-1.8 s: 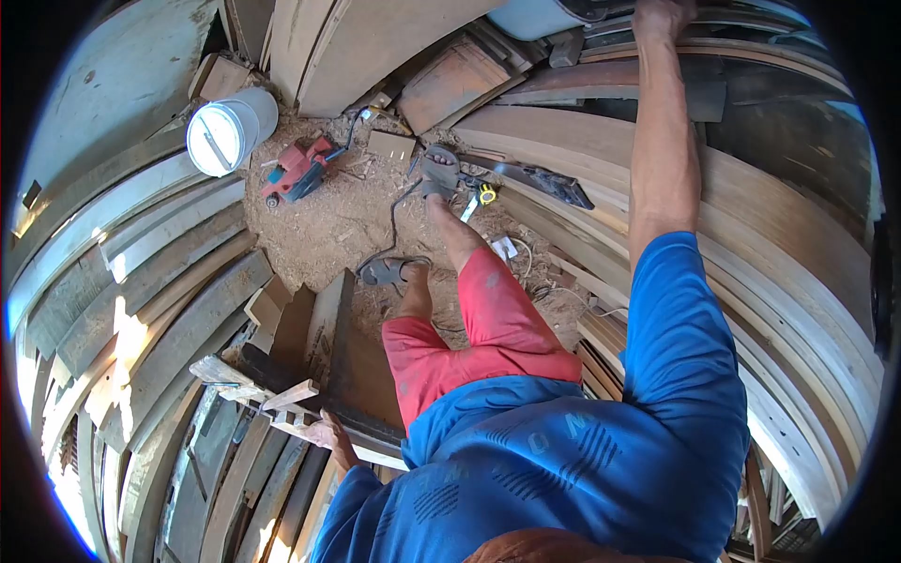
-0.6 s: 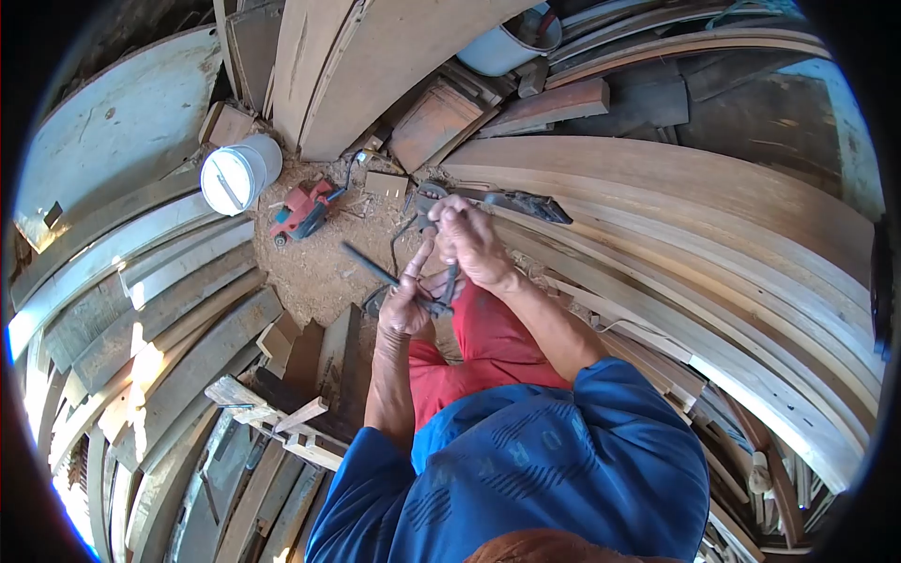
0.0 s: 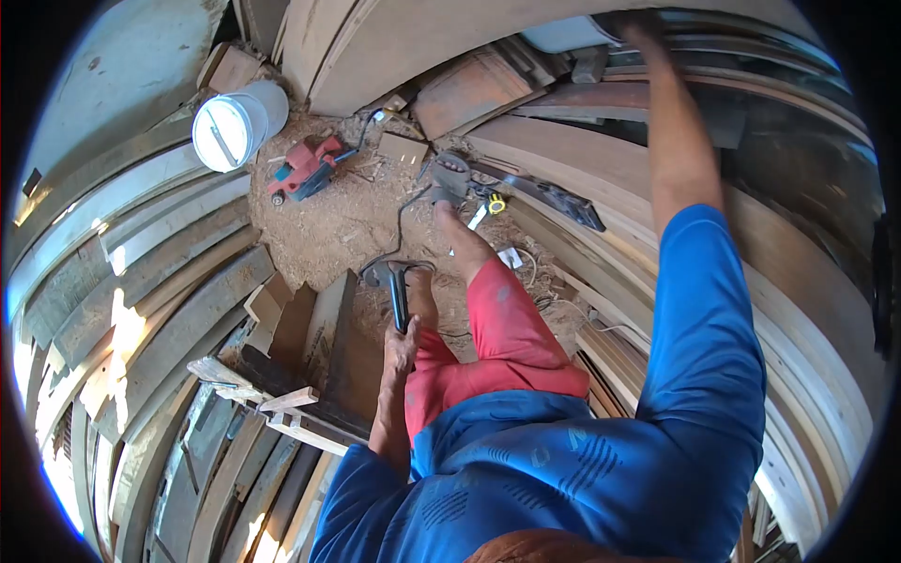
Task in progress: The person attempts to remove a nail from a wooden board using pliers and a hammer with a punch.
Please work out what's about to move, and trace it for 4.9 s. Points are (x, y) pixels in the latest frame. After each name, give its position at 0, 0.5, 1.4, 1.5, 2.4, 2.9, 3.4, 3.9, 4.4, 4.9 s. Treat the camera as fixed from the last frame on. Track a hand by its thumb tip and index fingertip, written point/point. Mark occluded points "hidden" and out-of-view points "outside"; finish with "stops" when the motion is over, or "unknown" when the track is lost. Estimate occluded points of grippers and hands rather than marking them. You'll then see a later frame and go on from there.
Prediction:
black-handled pincers: (398, 298) (413, 308) (329, 374) (314, 394) (217, 350) (221, 366) stops
red-handled pliers: hidden hidden (356, 408) (331, 421) (302, 411) (291, 413) (291, 432) (295, 445) (309, 458) (306, 458)
long pale wooden board: hidden hidden (320, 456) (320, 456) (320, 456) (320, 456) (320, 456) (329, 479) (328, 490) (328, 490)
left hand: (418, 318)/(417, 325) (428, 328)/(424, 336) (332, 394)/(338, 378) (312, 414)/(320, 402) (217, 379)/(206, 369) (215, 391)/(198, 386) (325, 435)/(279, 429) (305, 437)/(274, 425) (305, 449)/(290, 443) (306, 446)/(292, 446)
right hand: (611, 5)/(620, 3) (639, 21)/(644, 21) (380, 431)/(382, 419) (357, 442)/(357, 428) (318, 433)/(331, 416) (309, 434)/(320, 418) (307, 450)/(321, 437) (308, 459)/(315, 444) (325, 470)/(327, 466) (321, 469)/(322, 465)

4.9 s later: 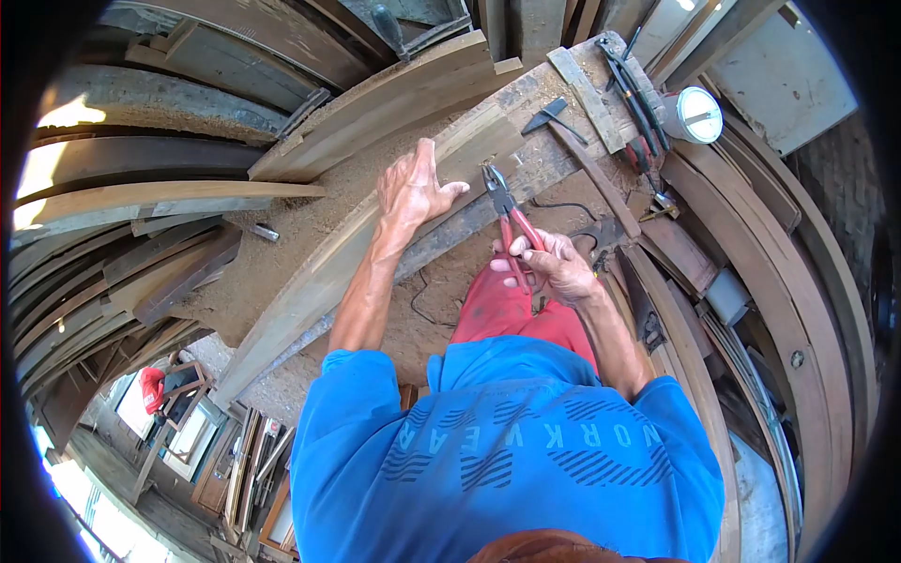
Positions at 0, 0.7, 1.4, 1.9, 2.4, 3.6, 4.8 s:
red-handled pliers: (508, 213) (516, 208) (522, 206) (524, 207) (528, 206) (520, 205) (516, 207)
long pale wooden board: (345, 253) (349, 259) (365, 251) (368, 247) (368, 248) (366, 245) (375, 243)
left hand: (464, 190)/(429, 156) (466, 193)/(430, 160) (467, 194)/(435, 163) (467, 194)/(436, 164) (466, 193)/(433, 165) (467, 192)/(431, 163) (482, 181)/(432, 158)
right hand: (523, 252)/(511, 248) (545, 244)/(527, 239) (555, 223)/(536, 228) (544, 219)/(532, 230) (545, 241)/(535, 238) (543, 231)/(530, 234) (531, 225)/(523, 229)

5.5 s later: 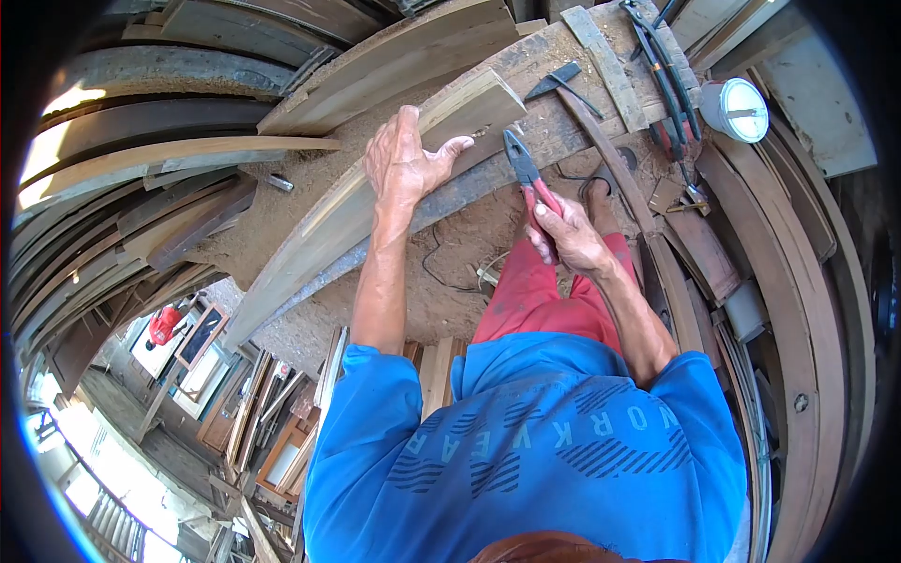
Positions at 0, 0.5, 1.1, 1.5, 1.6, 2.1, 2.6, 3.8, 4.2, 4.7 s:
red-handled pliers: (531, 180) (503, 185) (502, 183) (501, 182) (500, 182) (500, 182) (505, 181) (530, 194) (505, 191) (502, 184)
right hand: (533, 206)/(526, 211) (517, 212)/(502, 213) (513, 203)/(497, 202) (516, 207)/(494, 202) (512, 209)/(490, 205) (505, 205)/(486, 201) (503, 202)/(481, 211) (516, 238)/(508, 223) (501, 226)/(494, 212) (498, 207)/(489, 206)

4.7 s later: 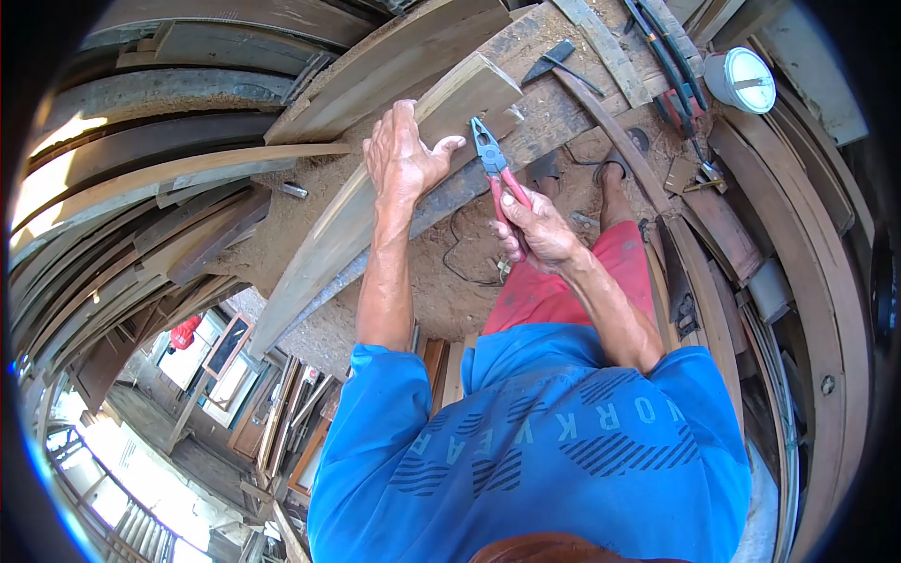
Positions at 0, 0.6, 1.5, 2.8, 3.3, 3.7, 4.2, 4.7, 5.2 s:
red-handled pliers: (497, 169) (625, 45) (609, 30) stops
wooden-handled hammer: (586, 101) (586, 101) (580, 89) (540, 71) (469, 78) (450, 59) (484, 118) (547, 51) (642, 87)
thin metal punch: (580, 79) (580, 79) (580, 79) (470, 110) (471, 101) (469, 101) (471, 103) (458, 107) (450, 100)
left hand: (458, 142)/(412, 109) (452, 120)/(412, 85) (449, 118)/(416, 103) (447, 101)/(451, 102) (465, 99)/(464, 98) (460, 98)/(465, 95) (460, 101)/(461, 85) (450, 93)/(456, 96) (442, 88)/(452, 94)
right hand: (503, 195)/(495, 196) (632, 101)/(645, 90) (580, 88)/(595, 82) (553, 113)/(538, 60) (511, 88)/(470, 48) (488, 72)/(448, 32) (497, 104)/(485, 79) (549, 74)/(544, 68) (645, 120)/(627, 113)

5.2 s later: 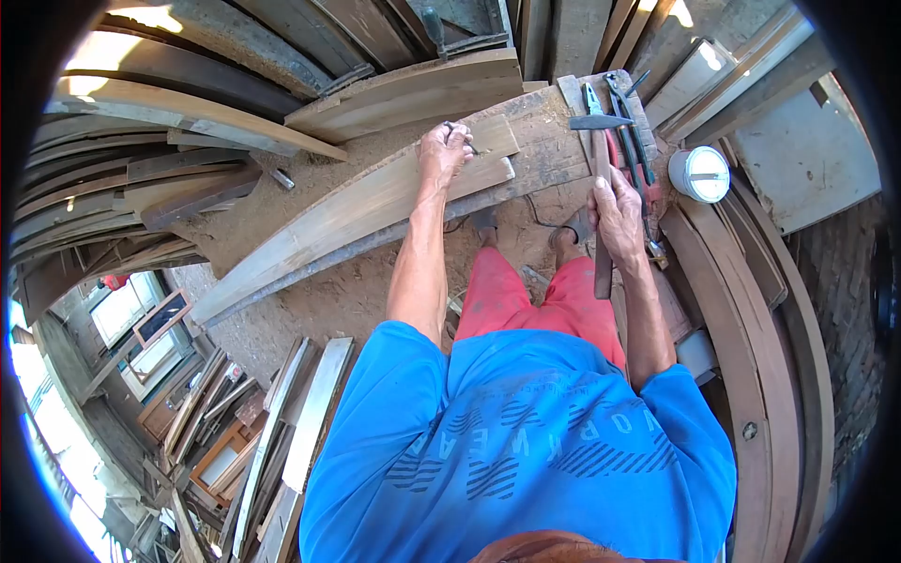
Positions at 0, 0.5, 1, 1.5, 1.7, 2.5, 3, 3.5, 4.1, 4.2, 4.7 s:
wooden-handled hammer: (601, 158) (594, 177) (550, 180) (514, 162) (499, 146) (565, 157) (541, 153) (523, 144) stops
thin metal punch: (462, 138) (468, 133) (495, 128) (499, 143) (498, 143) (501, 146) (493, 147) (482, 153) (491, 163) (496, 160) (558, 139)
left hand: (462, 127)/(466, 133) (468, 119)/(470, 128) (493, 132)/(489, 130) (489, 147)/(494, 145) (489, 146)/(494, 145) (492, 151)/(497, 147) (477, 135)/(484, 111) (464, 158)/(470, 132) (465, 160)/(476, 139) (465, 166)/(482, 149) (469, 185)/(473, 158)
right hand: (597, 178)/(587, 173) (586, 197)/(579, 188) (544, 201)/(542, 194) (518, 191)/(543, 158) (519, 179)/(534, 146) (539, 176)/(556, 149) (545, 187)/(559, 159) (489, 156)/(497, 160) (501, 169)/(503, 181) (510, 172)/(508, 185) (561, 154)/(567, 149)

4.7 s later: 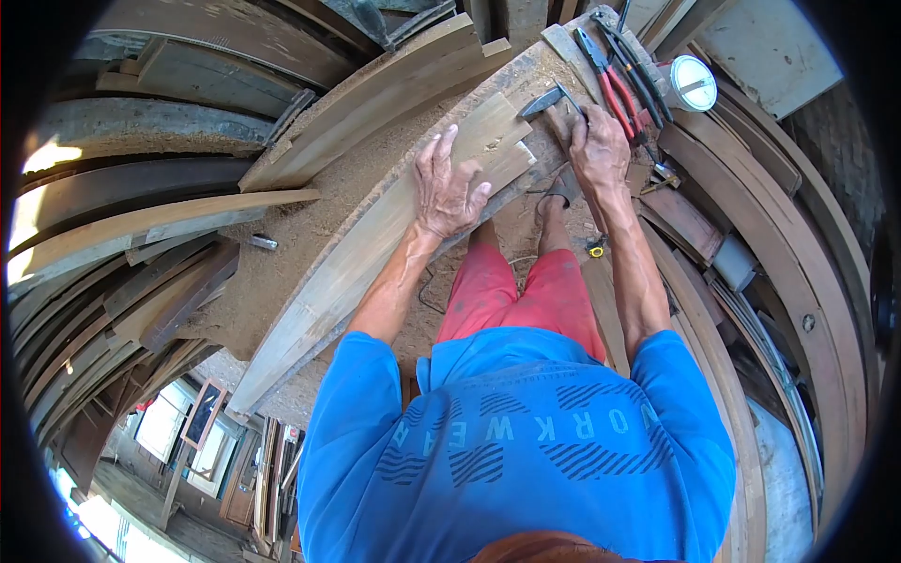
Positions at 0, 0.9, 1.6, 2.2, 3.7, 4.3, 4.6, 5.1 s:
red-handled pliers: (602, 69) (602, 68) (605, 95) (523, 187) stops
long pale wooden board: (366, 238) (366, 238) (344, 242) (357, 252) stops
left hand: (488, 186)/(483, 155) (481, 191)/(461, 113) (467, 175)/(423, 127) (476, 183)/(434, 141) stops
right hand: (579, 118)/(581, 110) (617, 116)/(627, 99) (617, 158)/(618, 148) (565, 242)/(545, 229) (544, 215)/(531, 230) (539, 214)/(531, 230) (538, 214)/(531, 229) (544, 217)/(543, 234)

